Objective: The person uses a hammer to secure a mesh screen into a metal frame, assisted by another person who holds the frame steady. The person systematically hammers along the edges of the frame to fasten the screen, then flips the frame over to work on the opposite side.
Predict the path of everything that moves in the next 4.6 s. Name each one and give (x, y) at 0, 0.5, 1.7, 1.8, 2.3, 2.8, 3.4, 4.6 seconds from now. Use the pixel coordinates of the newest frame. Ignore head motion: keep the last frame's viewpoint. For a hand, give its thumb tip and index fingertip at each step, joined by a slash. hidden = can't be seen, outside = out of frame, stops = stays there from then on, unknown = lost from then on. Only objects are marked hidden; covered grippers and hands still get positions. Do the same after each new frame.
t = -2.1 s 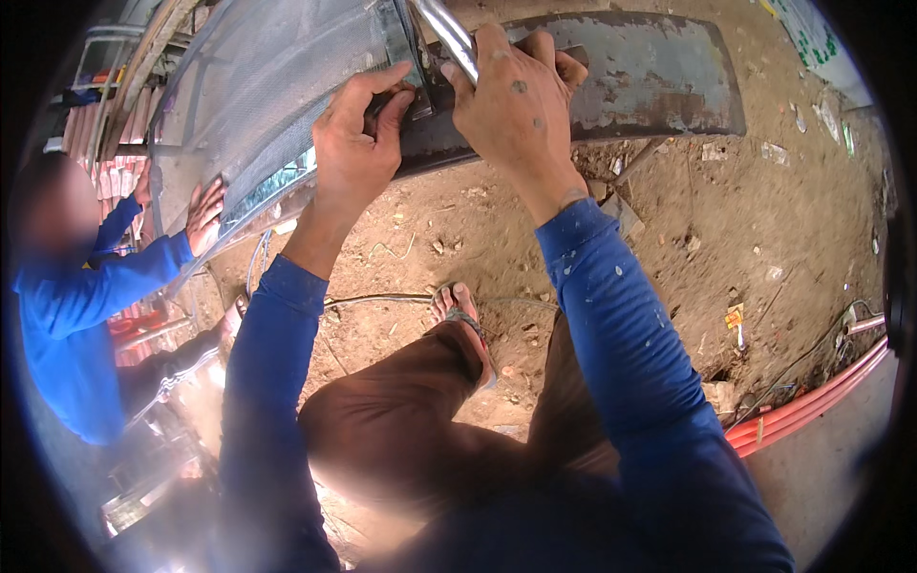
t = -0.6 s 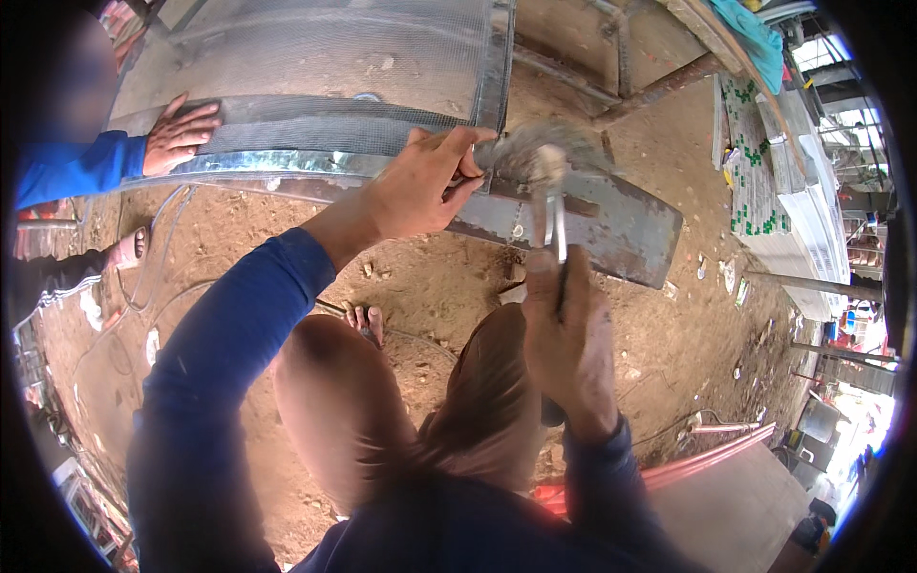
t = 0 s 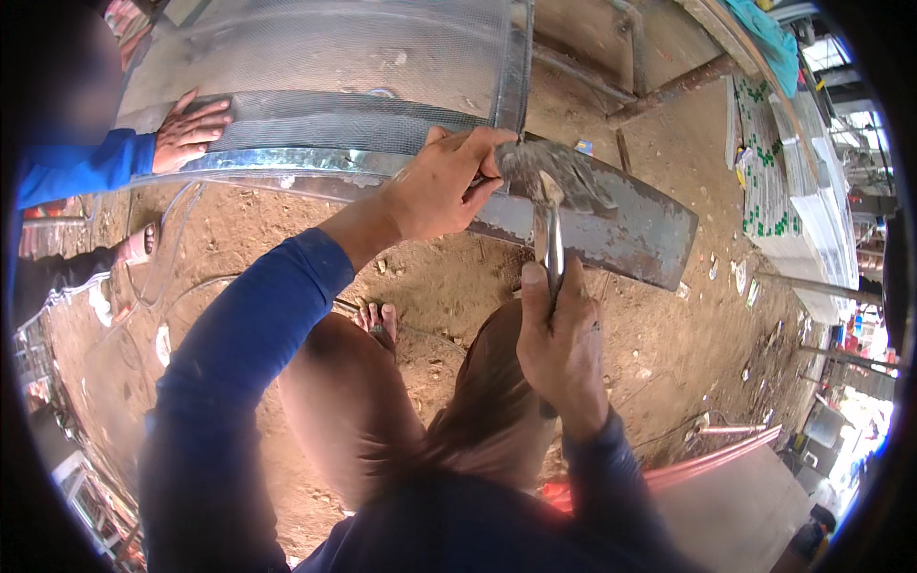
claw hammer with steel handle: (550, 233) (582, 230) (548, 149) (547, 150) (600, 244) (728, 307) (566, 267) (642, 282)
metal-framed mesh screen: (337, 72) (347, 66) (307, 32) (309, 31) (343, 64) (345, 65) (338, 64) (337, 59)
short brown wooden strip: (590, 203) (590, 203) (592, 207) (598, 209) (556, 199) stops
left hand: (491, 182)/(509, 137) (492, 185)/(510, 138) (488, 108)/(483, 82) (491, 110)/(488, 86) (487, 115)/(491, 85) (491, 108)/(487, 85) (483, 114)/(486, 83) (485, 114)/(487, 83)
right hand: (538, 277)/(557, 284) (544, 260)/(563, 277) (514, 180)/(549, 170) (518, 178)/(554, 171) (569, 280)/(575, 293) (639, 333)/(622, 315) (525, 300)/(543, 285) (539, 286)/(556, 275)

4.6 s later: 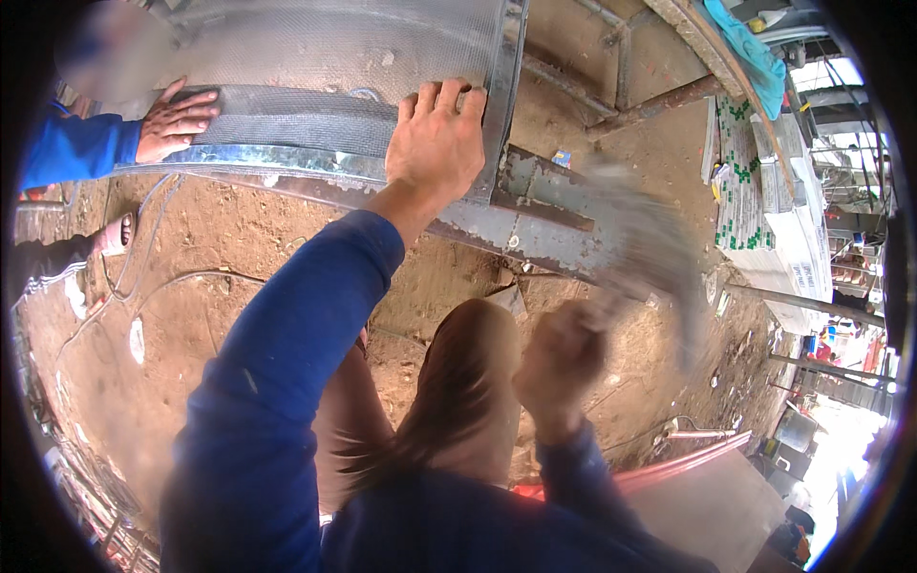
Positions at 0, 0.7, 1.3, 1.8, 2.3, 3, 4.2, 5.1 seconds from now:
claw hammer with steel handle: (616, 294) (563, 240) (534, 159) (541, 175) (517, 170) (518, 172) (527, 177) (546, 193)
metal-framed mesh screen: (330, 57) (297, 25) (301, 18) (324, 42) (322, 23) (303, 17) (303, 17) (263, 43)
short brown wooden strip: (545, 213) (545, 213) (578, 220) (584, 233) (585, 227) (585, 230) (583, 228) hidden
left hand: (470, 122)/(475, 92) (471, 120)/(474, 94) (445, 115)/(451, 94) (398, 179)/(408, 182) (409, 174)/(444, 193) (442, 204)/(462, 216) (338, 202)/(317, 164) (197, 141)/(206, 143)
right hand: (518, 295)/(533, 285) (525, 259)/(549, 273) (509, 184)/(536, 181) (516, 200)/(539, 203) (509, 205)/(536, 195) (511, 208)/(535, 197) (514, 206)/(538, 193) (519, 218)/(540, 213)

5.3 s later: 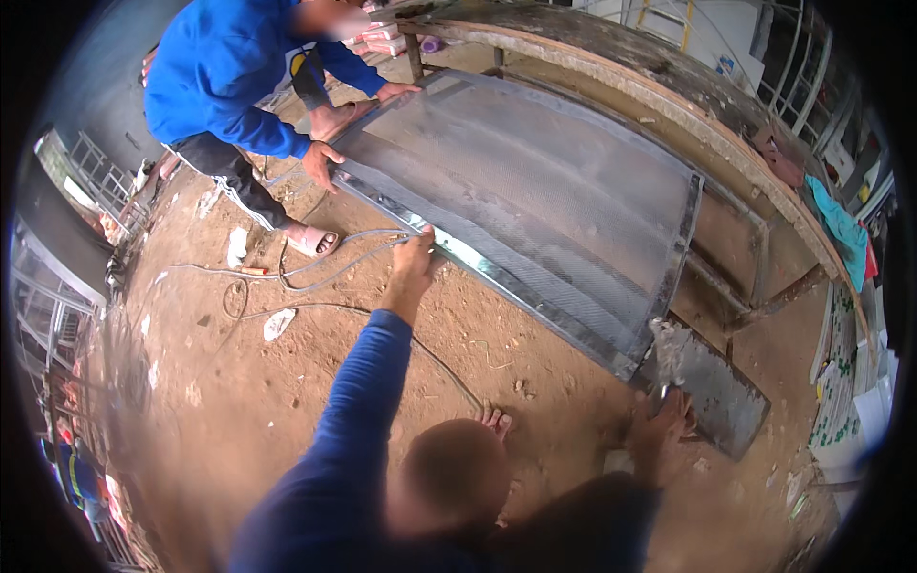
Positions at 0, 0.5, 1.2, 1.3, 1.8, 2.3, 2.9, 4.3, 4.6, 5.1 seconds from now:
claw hammer with steel handle: (665, 375) (636, 399) (655, 378) (657, 374) (658, 375) (664, 382) (684, 429) (621, 515) stops
metal-framed mesh screen: (523, 186) (535, 212) (558, 204) (559, 198) (549, 198) (550, 200) (591, 205) (566, 209) stops
short brown wooden strip: hidden (621, 397) (635, 381) (635, 378) (635, 378) (636, 379) (655, 392) stops
worn grey metal bench: (573, 279) (573, 279) (573, 279) (573, 279) (573, 279) (573, 279) (573, 279) (611, 245) (588, 255) (604, 317)
left hand: (429, 226)/(433, 228) (417, 229)/(427, 233) (590, 328)/(593, 336) (593, 326)/(597, 333) (606, 346)/(604, 346) (604, 348)/(600, 347) (590, 342)/(583, 348) (627, 328)/(649, 328) (622, 331)/(645, 328) (613, 342)/(643, 343)
right hand: (645, 397)/(665, 394) (622, 417)/(643, 407) (643, 390)/(652, 382) (642, 388)/(653, 381) (640, 390)/(653, 379) (645, 395)/(656, 382) (669, 434)/(686, 421) (602, 467)/(640, 471) (615, 451)/(648, 449) (595, 472)/(627, 460)

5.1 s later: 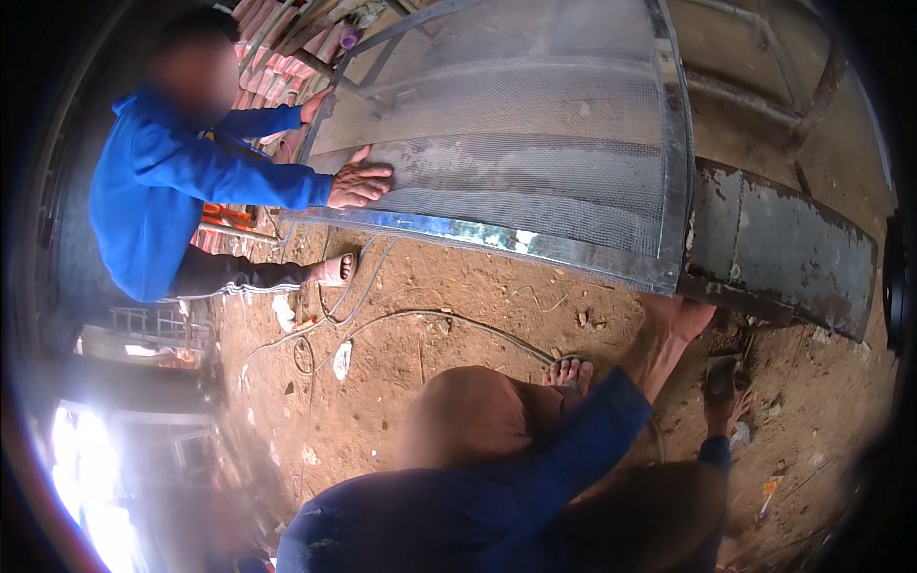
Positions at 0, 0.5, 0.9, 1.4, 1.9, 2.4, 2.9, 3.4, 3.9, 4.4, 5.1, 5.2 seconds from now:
short brown wooden strip: (724, 295) (725, 291) (725, 296) (717, 291) (700, 284) (692, 290) (695, 291) (694, 278) (710, 297) (688, 311) (755, 338) (755, 338)
flat grey square block: (721, 372) (722, 370) (715, 382) (731, 363) (733, 347) (728, 367) (728, 370) (727, 379) stops
worn grey metal bench: (652, 201) (653, 197) (658, 206) (622, 178) (599, 149) (592, 165) (601, 180) (644, 185) (659, 217) (659, 239) (675, 236) (675, 236)
left hand: (649, 239)/(687, 225) (651, 237)/(689, 222) (636, 255)/(674, 231) (648, 220)/(681, 211) (645, 226)/(674, 214) (644, 229)/(665, 217) (646, 229)/(676, 215) (649, 227)/(688, 222) (629, 229)/(657, 218) (610, 307)/(635, 292) (615, 382)/(630, 376) (620, 416)/(635, 411)
right hand: (708, 386)/(739, 361) (707, 388)/(737, 359) (701, 395)/(732, 364) (717, 378)/(756, 368) (717, 361)/(752, 361) (713, 381)/(750, 375) (711, 385)/(750, 377) (877, 309)/(883, 300) (834, 211)/(835, 207) (837, 252)/(846, 243) (858, 302)/(865, 291) (844, 407)/(848, 403)

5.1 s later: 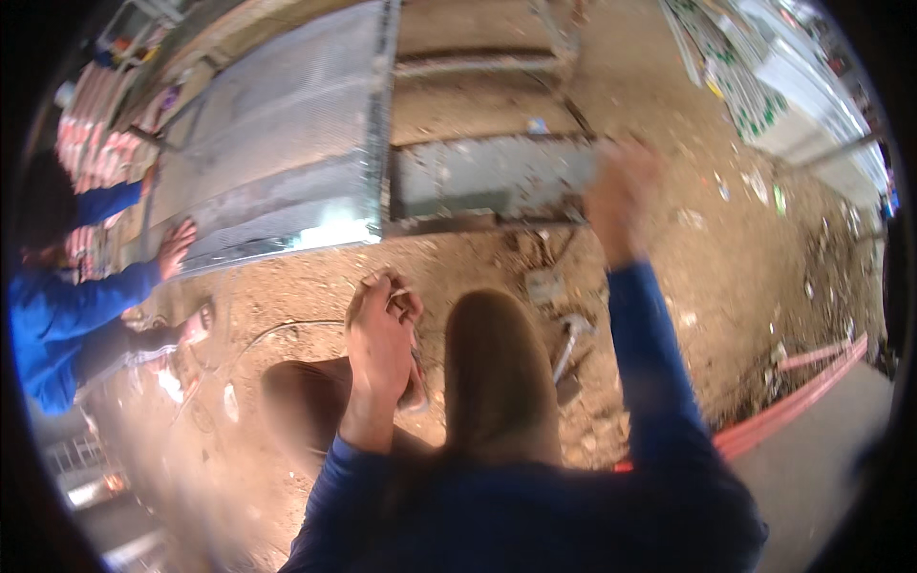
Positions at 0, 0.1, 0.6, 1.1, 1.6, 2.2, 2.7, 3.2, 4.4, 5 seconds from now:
claw hammer with steel handle: (567, 352) (567, 352) (568, 346) (674, 311) (842, 245) hidden (640, 153) (586, 110) (602, 113) (607, 113)
left hand: (379, 281)/(390, 275) (358, 281)/(371, 277) (550, 140)/(524, 136) (547, 142)/(529, 143) (544, 136)/(528, 143) (539, 133)/(528, 133) (544, 136)/(533, 146) (318, 134)/(317, 120) (363, 195)/(354, 139) (398, 151)/(380, 118)
right hand: (603, 164)/(609, 154) (659, 251)/(665, 248) (554, 360)/(566, 365) (653, 336)/(637, 342) (852, 251)/(792, 215) (832, 175)/(781, 166) (618, 177)/(627, 193) (577, 143)/(583, 134) (588, 135)/(605, 135) (583, 135)/(604, 144)

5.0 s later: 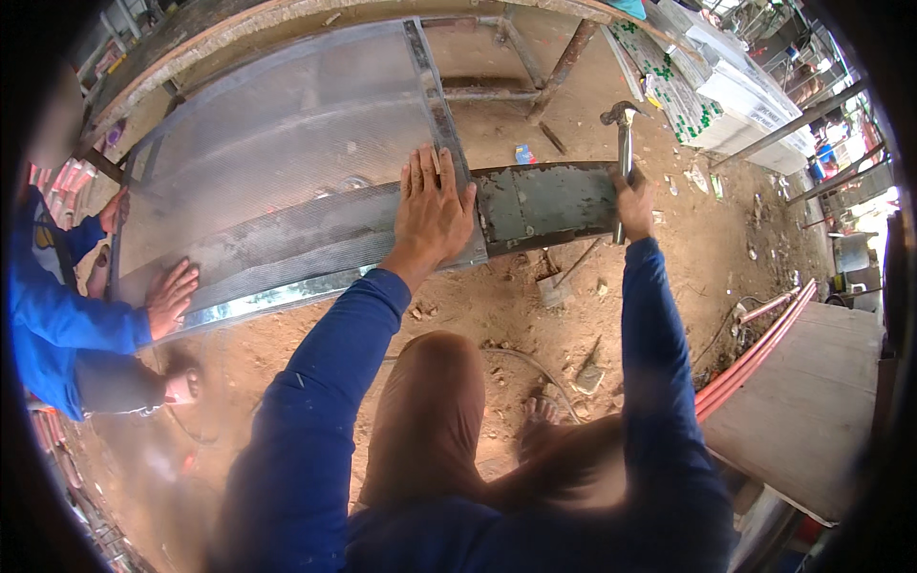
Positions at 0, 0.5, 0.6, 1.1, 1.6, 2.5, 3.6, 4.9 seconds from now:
claw hammer with steel handle: (625, 150) (533, 280) (518, 284) (506, 288) (560, 285) (528, 278) (507, 288) (434, 292)
metal-framed mesh screen: (279, 165) (288, 187) (286, 189) (287, 180) (282, 183) (272, 188) (259, 181) (247, 219)
right hand: (612, 169)/(620, 174) (518, 305)/(526, 313) (505, 311)/(516, 317) (500, 307)/(514, 315) (517, 311)/(523, 321) (499, 316)/(523, 319) (500, 309)/(518, 309) (399, 326)/(415, 303)

